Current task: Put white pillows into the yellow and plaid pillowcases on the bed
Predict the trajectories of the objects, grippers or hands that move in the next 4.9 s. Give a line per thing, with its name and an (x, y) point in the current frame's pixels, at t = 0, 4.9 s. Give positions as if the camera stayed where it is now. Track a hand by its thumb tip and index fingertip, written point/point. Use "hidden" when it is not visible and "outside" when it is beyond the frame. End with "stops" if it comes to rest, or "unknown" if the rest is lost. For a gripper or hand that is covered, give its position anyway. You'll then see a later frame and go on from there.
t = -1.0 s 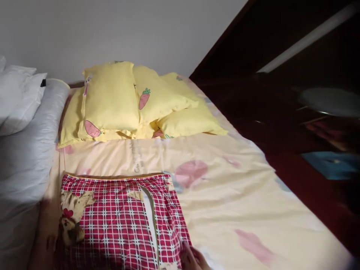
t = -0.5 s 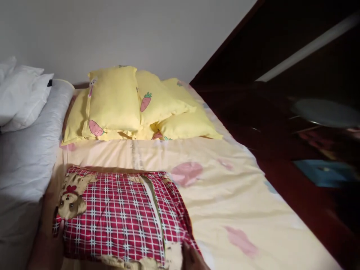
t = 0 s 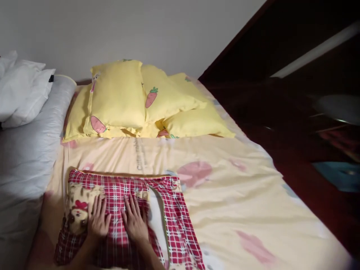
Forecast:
red plaid pillowcase with pillow inside: (125, 224) (124, 254)
right hand: (124, 211)/(125, 196) outside

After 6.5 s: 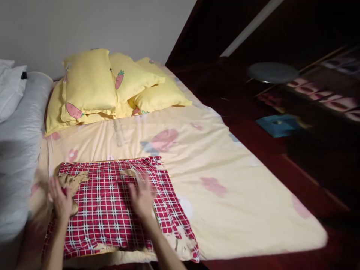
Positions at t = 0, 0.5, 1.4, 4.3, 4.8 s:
red plaid pillowcase with pillow inside: (117, 208) (118, 208) (118, 207) (122, 209) (125, 211)
left hand: (72, 186)/(63, 178) (98, 192)/(99, 182) (83, 184)/(84, 174) unknown
right hand: (133, 184)/(136, 171) (112, 194)/(111, 182) (94, 185)/(94, 175) (91, 223)/(90, 207) (102, 228)/(101, 212)

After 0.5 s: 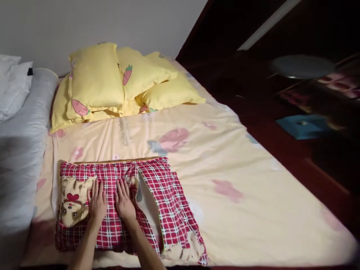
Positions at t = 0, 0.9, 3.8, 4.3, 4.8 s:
red plaid pillowcase with pillow inside: (124, 208) (123, 208) (127, 210) (131, 212) (124, 216)
left hand: (102, 191)/(103, 181) (88, 182)/(89, 172) unknown
right hand: (117, 194)/(116, 182) (99, 184)/(98, 173) (95, 222)/(94, 206) (106, 228)/(105, 211) (133, 228)/(129, 213)

